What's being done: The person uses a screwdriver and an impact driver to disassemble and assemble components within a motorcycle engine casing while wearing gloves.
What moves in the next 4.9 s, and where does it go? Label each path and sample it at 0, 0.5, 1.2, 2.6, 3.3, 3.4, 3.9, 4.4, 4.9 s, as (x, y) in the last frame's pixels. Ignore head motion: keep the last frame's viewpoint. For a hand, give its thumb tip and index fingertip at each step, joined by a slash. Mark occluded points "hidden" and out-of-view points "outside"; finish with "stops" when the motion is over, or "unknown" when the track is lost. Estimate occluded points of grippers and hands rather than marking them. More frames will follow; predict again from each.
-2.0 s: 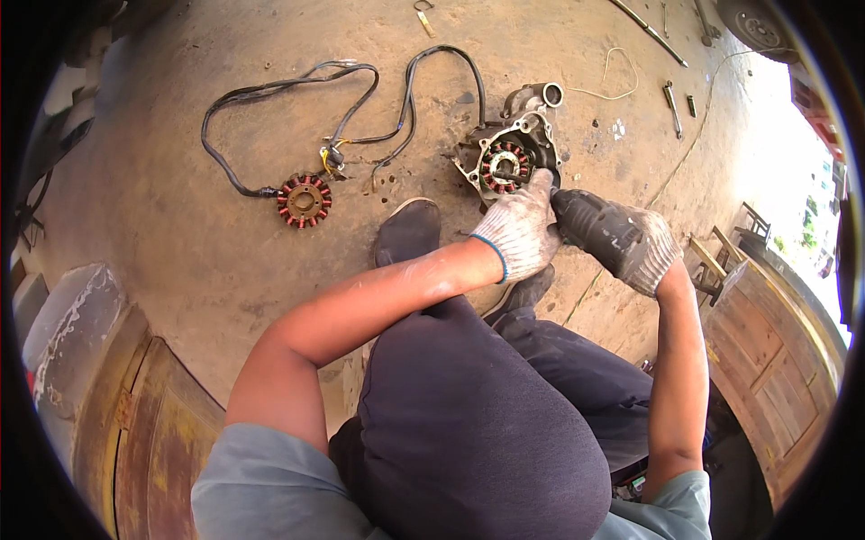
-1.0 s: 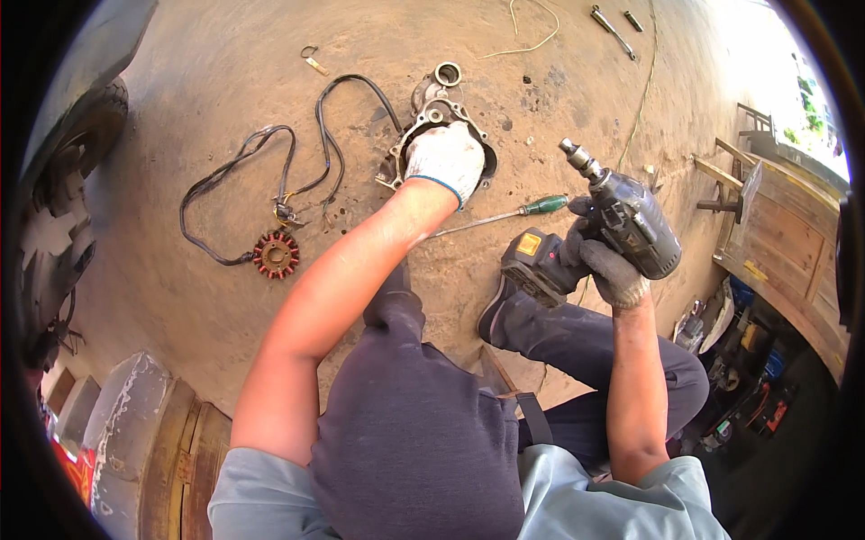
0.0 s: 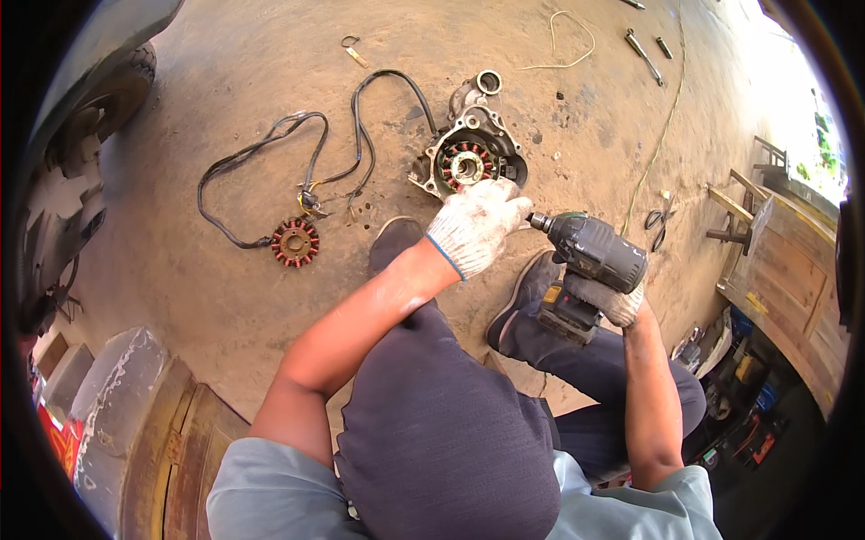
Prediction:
black cordless impact driver: (595, 254) (576, 220) (560, 173) (579, 206) (563, 207) (554, 225) (564, 215) (581, 220) (558, 208)
metal engine casing with stator and cable: (472, 157) (472, 157) (477, 162) (470, 159) (477, 165) (473, 166) (464, 166) (439, 161) (439, 161)
slim metal driver bit: (517, 181) (490, 170) (489, 162) hidden (487, 181) (489, 183) (490, 181) hidden hidden
left hand: (506, 223)/(525, 207) (521, 212)/(507, 165) (433, 207)/(420, 162) (526, 210)/(515, 183) (424, 201)/(425, 161) (424, 199)/(428, 165) (436, 205)/(439, 168) (514, 207)/(507, 190) (494, 207)/(488, 179)
right hand: (571, 288)/(571, 254) (559, 251)/(560, 224) (573, 201)/(578, 186) (576, 228)/(573, 213) (558, 232)/(551, 213) (555, 252)/(548, 231) (563, 241)/(562, 225) (572, 247)/(565, 222) (557, 234)/(548, 204)

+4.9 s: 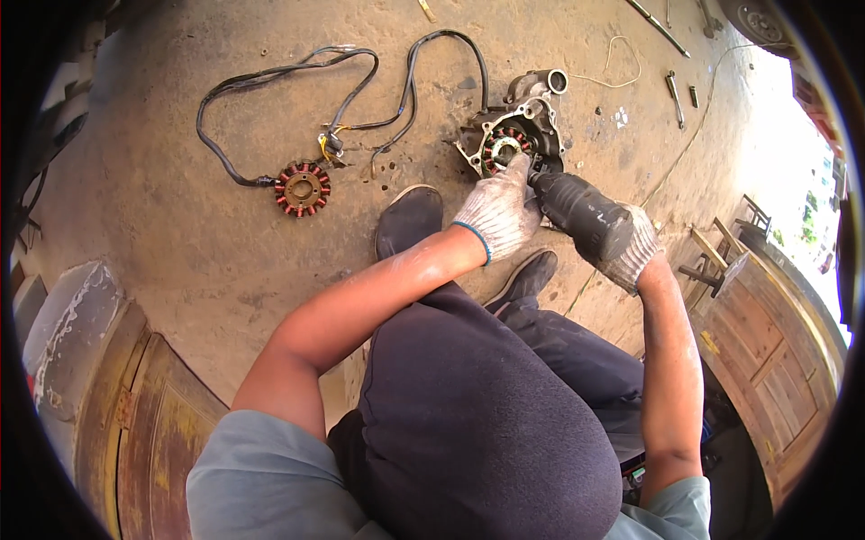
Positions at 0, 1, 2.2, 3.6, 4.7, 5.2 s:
black cordless impact driver: (582, 215) (578, 208) (610, 207) (602, 211) (619, 242) (624, 227)
left hand: (525, 198)/(524, 169) (491, 183)/(500, 144) (521, 159)/(520, 119) (465, 121)/(469, 102) (567, 225)/(562, 190) (584, 222)/(569, 198)
right hand: (576, 238)/(573, 207) (588, 228)/(577, 190) (596, 238)/(600, 212) (593, 240)/(596, 216) (600, 269)/(606, 252) (609, 257)/(610, 232)

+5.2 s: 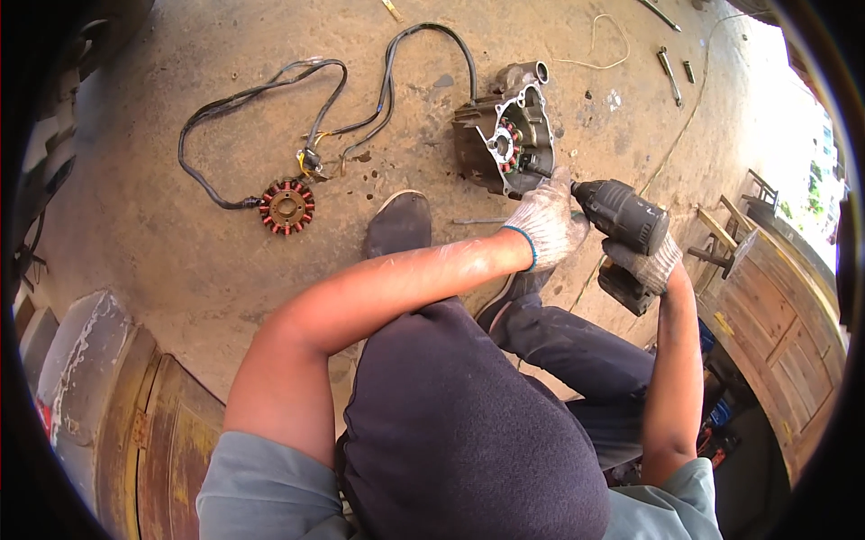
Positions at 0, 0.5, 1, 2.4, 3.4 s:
black cordless impact driver: (623, 219) (610, 199) (597, 221) (587, 237) (579, 280)
slim metal driver bit: (538, 173) (530, 178) (523, 182) hidden (610, 229)
left hand: (580, 217)/(563, 192) (561, 216)/(549, 192) (457, 128)/(458, 103) (527, 217)/(535, 191) (445, 115)/(451, 89)
right hand: (609, 251)/(609, 224) (603, 234)/(599, 207) (585, 246)/(588, 225) (588, 257)/(584, 217) (582, 294)/(597, 270)

